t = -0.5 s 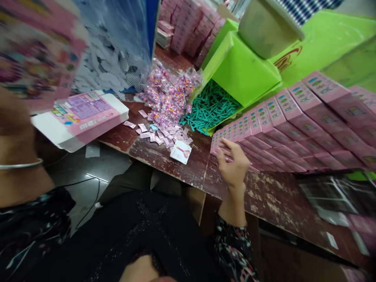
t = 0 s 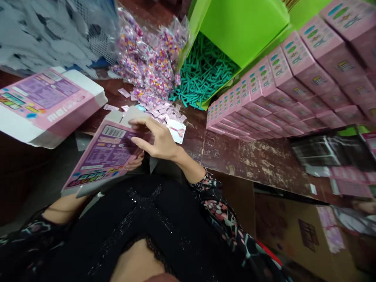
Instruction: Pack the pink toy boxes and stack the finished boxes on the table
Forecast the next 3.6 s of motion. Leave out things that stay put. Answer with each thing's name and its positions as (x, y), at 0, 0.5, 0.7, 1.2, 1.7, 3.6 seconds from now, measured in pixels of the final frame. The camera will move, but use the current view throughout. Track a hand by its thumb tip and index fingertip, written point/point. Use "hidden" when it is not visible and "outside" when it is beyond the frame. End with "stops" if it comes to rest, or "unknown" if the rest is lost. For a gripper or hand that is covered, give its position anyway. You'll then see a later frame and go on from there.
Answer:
pink toy carton with open flaps: (103, 155) (129, 152) (129, 152) (127, 142) (135, 152) (124, 146)
right hand: (129, 139)/(126, 125) (138, 151)/(137, 151) (135, 157)/(133, 156) (145, 137)/(145, 118) (144, 131)/(142, 132) (150, 142)/(150, 143)

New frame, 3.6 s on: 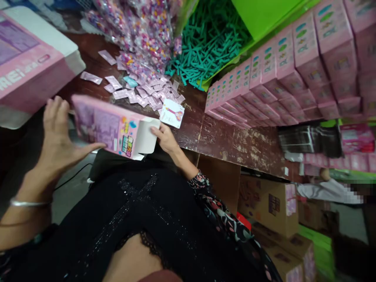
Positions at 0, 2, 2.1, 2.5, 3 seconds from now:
pink toy carton with open flaps: (113, 128) (103, 135) (103, 135) (103, 134) (106, 136)

